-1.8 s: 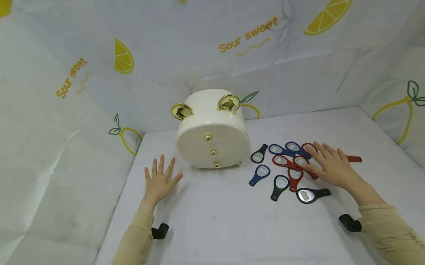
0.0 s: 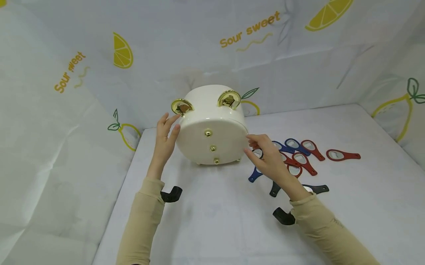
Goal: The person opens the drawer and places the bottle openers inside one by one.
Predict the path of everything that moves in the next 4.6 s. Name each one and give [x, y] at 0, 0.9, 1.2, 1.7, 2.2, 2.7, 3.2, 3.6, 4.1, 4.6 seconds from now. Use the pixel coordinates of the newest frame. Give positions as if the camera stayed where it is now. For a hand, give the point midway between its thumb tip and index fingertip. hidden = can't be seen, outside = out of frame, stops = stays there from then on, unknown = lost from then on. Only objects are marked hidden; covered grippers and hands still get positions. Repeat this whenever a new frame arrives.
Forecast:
cream drawer with gold knob: [209, 132] [209, 132] [209, 132] [208, 133] [210, 132] [211, 133] [212, 139] [213, 144] [213, 149] [213, 152]
left hand: [184, 119] [193, 111] [196, 112] stops
right hand: [251, 145] [221, 138] [217, 137] [211, 136] [213, 135] [213, 138] [215, 149] [216, 157] [217, 167] [217, 174]

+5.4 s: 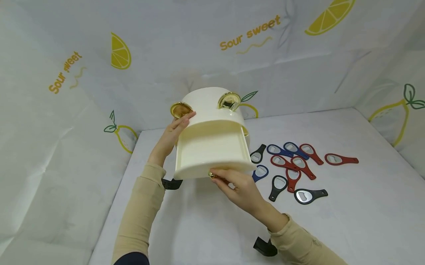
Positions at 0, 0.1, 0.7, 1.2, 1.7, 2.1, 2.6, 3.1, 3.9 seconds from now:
black bottle opener: [309, 195] [309, 195] [309, 195] [309, 195] [309, 195] [311, 194] [311, 194] [309, 186] [260, 145]
right hand: [216, 178] [217, 178] [244, 175] [289, 170] [311, 188] [322, 195] [324, 200] [324, 194] [275, 150]

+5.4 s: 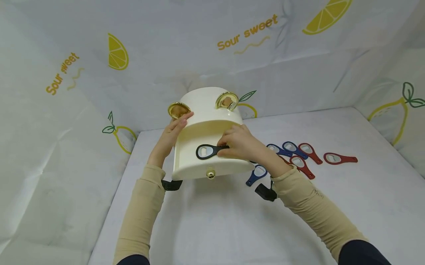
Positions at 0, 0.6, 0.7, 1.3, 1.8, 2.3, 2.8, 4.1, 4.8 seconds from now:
dark green-black bottle opener: [273, 186] [273, 186] [273, 186] [273, 186] [273, 186] [273, 186] [277, 186] [278, 163] [249, 133]
right hand: [223, 152] [223, 151] [223, 150] [243, 134] [275, 150] [282, 175] [284, 185] [289, 163] [260, 134]

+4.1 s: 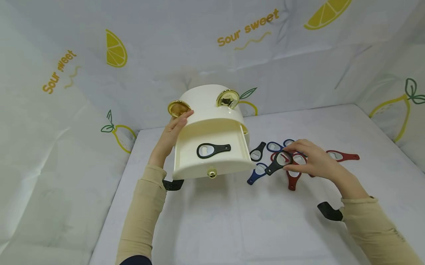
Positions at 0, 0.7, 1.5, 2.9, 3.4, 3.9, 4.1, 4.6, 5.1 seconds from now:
dark green-black bottle opener: [280, 162] [251, 132] [200, 142] [197, 151] stops
right hand: [291, 161] [262, 132] [208, 139] [205, 148] [211, 140] [246, 127] [260, 128] [268, 155] [265, 166]

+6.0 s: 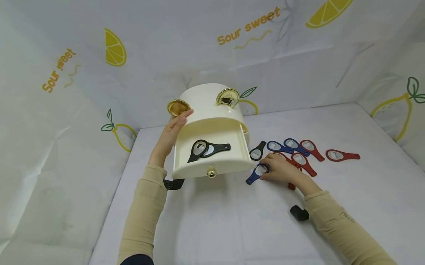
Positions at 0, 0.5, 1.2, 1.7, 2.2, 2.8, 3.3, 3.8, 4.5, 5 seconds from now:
blue bottle opener: [258, 172] [260, 171] [277, 144] [263, 130] [230, 138] [222, 148] [221, 149] [224, 152] stops
right hand: [266, 171] [270, 172] [288, 146] [274, 132] [242, 138] [231, 148] [230, 147] [237, 138] [279, 147] [291, 161]

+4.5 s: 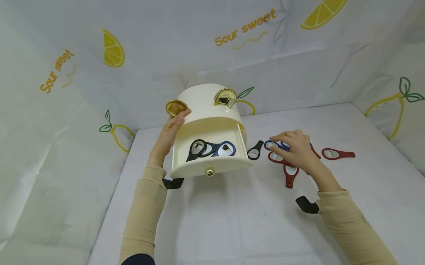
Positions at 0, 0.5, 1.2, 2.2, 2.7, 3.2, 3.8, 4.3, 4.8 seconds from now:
red bottle opener: [278, 158] [278, 158] [281, 159] [272, 138] [243, 131] [221, 132] [217, 134] stops
right hand: [276, 146] [288, 160] [295, 166] [289, 144] [260, 137] [237, 137] [231, 137] [231, 134] [236, 141]

